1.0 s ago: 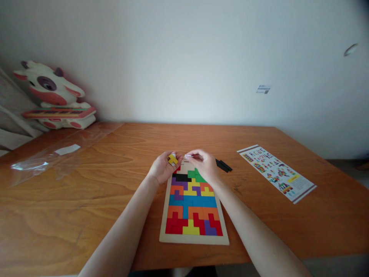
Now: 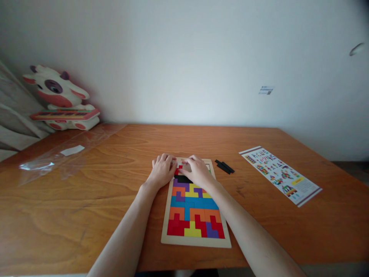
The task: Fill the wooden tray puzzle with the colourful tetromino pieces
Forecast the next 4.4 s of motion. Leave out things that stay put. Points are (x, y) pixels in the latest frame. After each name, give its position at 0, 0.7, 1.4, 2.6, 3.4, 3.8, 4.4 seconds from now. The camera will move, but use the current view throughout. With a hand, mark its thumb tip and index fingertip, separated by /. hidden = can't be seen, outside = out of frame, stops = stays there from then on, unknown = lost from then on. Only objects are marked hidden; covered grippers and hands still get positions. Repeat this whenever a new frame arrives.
red Z-shaped piece: (179, 169) (180, 165) (179, 162) (165, 158) stops
small white square tile: hidden hidden (184, 164) (192, 159) (212, 158) (222, 158) (222, 158)
left hand: (176, 163)/(176, 161) (180, 171)/(183, 166) (183, 168)/(180, 169) (183, 166)/(182, 166) (170, 158)/(171, 159) (201, 181)/(204, 171) (196, 173)/(200, 170)
right hand: (180, 169)/(182, 164) (184, 167)/(180, 165) (186, 167)/(183, 163) (194, 159)/(193, 160) (221, 155)/(223, 154) unknown

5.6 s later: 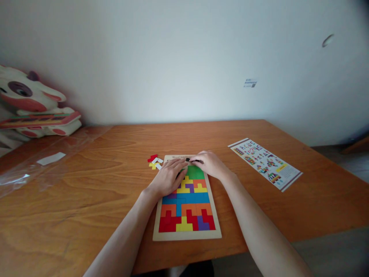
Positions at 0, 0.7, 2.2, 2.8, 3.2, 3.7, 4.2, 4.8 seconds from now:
left hand: (186, 172)/(191, 165) (187, 173)/(190, 168) (182, 169)/(188, 164) (156, 160)/(162, 156) (160, 166)/(162, 161) (158, 165)/(158, 165) (160, 164)/(157, 166) (166, 173)/(167, 173)
right hand: (192, 162)/(188, 161) (191, 158)/(188, 154) (202, 151)/(204, 152) (204, 151)/(207, 151) (210, 145)/(211, 151) (205, 155)/(204, 154) (205, 159)/(206, 160) (207, 163)/(209, 161)

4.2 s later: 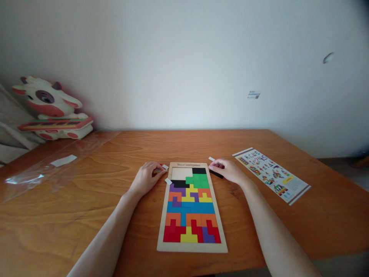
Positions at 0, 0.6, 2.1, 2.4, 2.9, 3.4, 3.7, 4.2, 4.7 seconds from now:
yellow T-shaped piece: (159, 172) (159, 172) (159, 172) (159, 172) (159, 172) (162, 172) (164, 172) (168, 172) (182, 166)
black bar piece: (216, 173) (213, 169) (176, 186) stops
small white square tile: (168, 181) hidden (154, 157) (157, 159) hidden hidden hidden hidden hidden
left hand: (166, 170)/(163, 172) (172, 180)/(172, 179) (155, 158)/(152, 157) (156, 160)/(154, 161) (154, 165)/(154, 166) (162, 173)/(163, 169) (160, 170)/(161, 171) (167, 166)/(166, 167) (157, 166)/(156, 167)
right hand: (210, 167)/(211, 168) (212, 171)/(214, 169) (182, 172)/(177, 166) (184, 173)/(178, 168) (183, 176)/(176, 172) (186, 166)/(183, 162) (195, 156)/(193, 155) (177, 173)/(175, 170) (183, 167)/(186, 168)

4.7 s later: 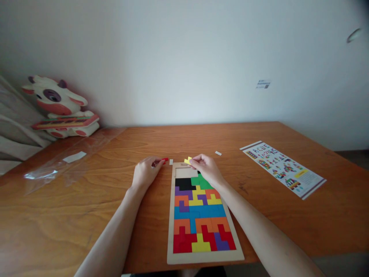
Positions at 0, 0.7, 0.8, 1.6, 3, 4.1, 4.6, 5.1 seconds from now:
yellow T-shaped piece: (188, 160) (191, 162) (191, 163) (191, 173) stops
red Z-shaped piece: (165, 160) (165, 160) (165, 160) (165, 160) (165, 160) (163, 161) (188, 162) (195, 162)
left hand: (163, 161)/(162, 162) (167, 163)/(167, 161) (165, 163)/(167, 161) (186, 182)/(189, 168) (165, 165)/(165, 161) (161, 159)/(163, 158) (185, 165)/(185, 162) (184, 168)/(184, 165)
right hand: (189, 161)/(192, 162) (193, 156)/(200, 160) (191, 160)/(199, 160) (186, 168)/(190, 169) (199, 154)/(197, 157) (198, 154)/(197, 158) (188, 162)/(186, 164) (194, 161)/(191, 161)

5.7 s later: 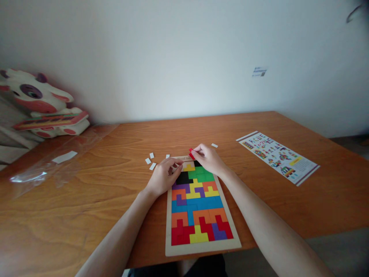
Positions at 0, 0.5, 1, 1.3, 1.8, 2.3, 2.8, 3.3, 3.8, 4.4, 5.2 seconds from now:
red Z-shaped piece: (192, 154) (191, 156) (192, 154) (194, 153) (181, 161) (179, 164) (179, 164) (179, 164) (181, 165) (181, 168) (181, 168)
small white square tile: (153, 166) (153, 166) (153, 166) (153, 166) (153, 166) hidden hidden hidden hidden hidden (168, 159)
left hand: (182, 166)/(184, 164) (182, 167)/(184, 165) (182, 167)/(184, 165) (182, 167)/(184, 163) (183, 166)/(182, 158) (175, 160)/(177, 160) (175, 160)/(175, 160) (175, 160)/(174, 159) (174, 165)/(177, 168) (173, 169)/(181, 164) (165, 161)/(170, 158)
right hand: (191, 152)/(193, 155) (190, 154)/(189, 152) (189, 156)/(190, 155) (188, 155)/(190, 153) (184, 159)/(184, 158) (189, 153)/(188, 154) (190, 155)/(189, 156) (189, 158)/(187, 160) (187, 160)/(185, 160) (188, 162)/(185, 161) (212, 147)/(212, 145)

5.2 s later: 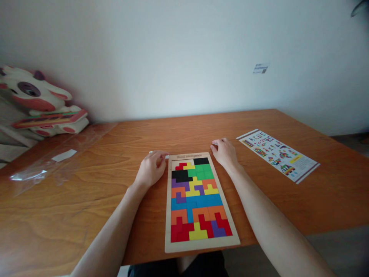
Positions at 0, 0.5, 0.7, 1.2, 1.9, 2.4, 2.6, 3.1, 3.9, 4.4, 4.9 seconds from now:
small white square tile: (215, 144) (215, 144) (214, 145) (206, 145) (193, 163) (193, 164) (193, 164) (193, 164) hidden hidden hidden
small white square tile: (151, 152) (151, 152) (151, 152) hidden hidden hidden (153, 155) (161, 156) (177, 157) (178, 156) hidden
small white square tile: (167, 157) (175, 166) stops
left hand: (165, 159)/(170, 156) (168, 168)/(177, 165) (167, 164)/(173, 162) (156, 156)/(156, 154) (156, 157)/(156, 155) (157, 157)/(158, 156) (157, 157)/(157, 153) (157, 155)/(156, 154) (174, 159)/(175, 157) (178, 157)/(178, 155) (169, 157)/(171, 157)
right hand: (212, 146)/(212, 143) (212, 145)/(216, 142) (213, 145)/(214, 145) (206, 146)/(204, 144) (191, 160)/(192, 161) (190, 158)/(193, 160) (189, 157)/(193, 161) (190, 157)/(193, 161) (180, 162)/(177, 160) (181, 159)/(180, 158) (185, 160)/(184, 161)

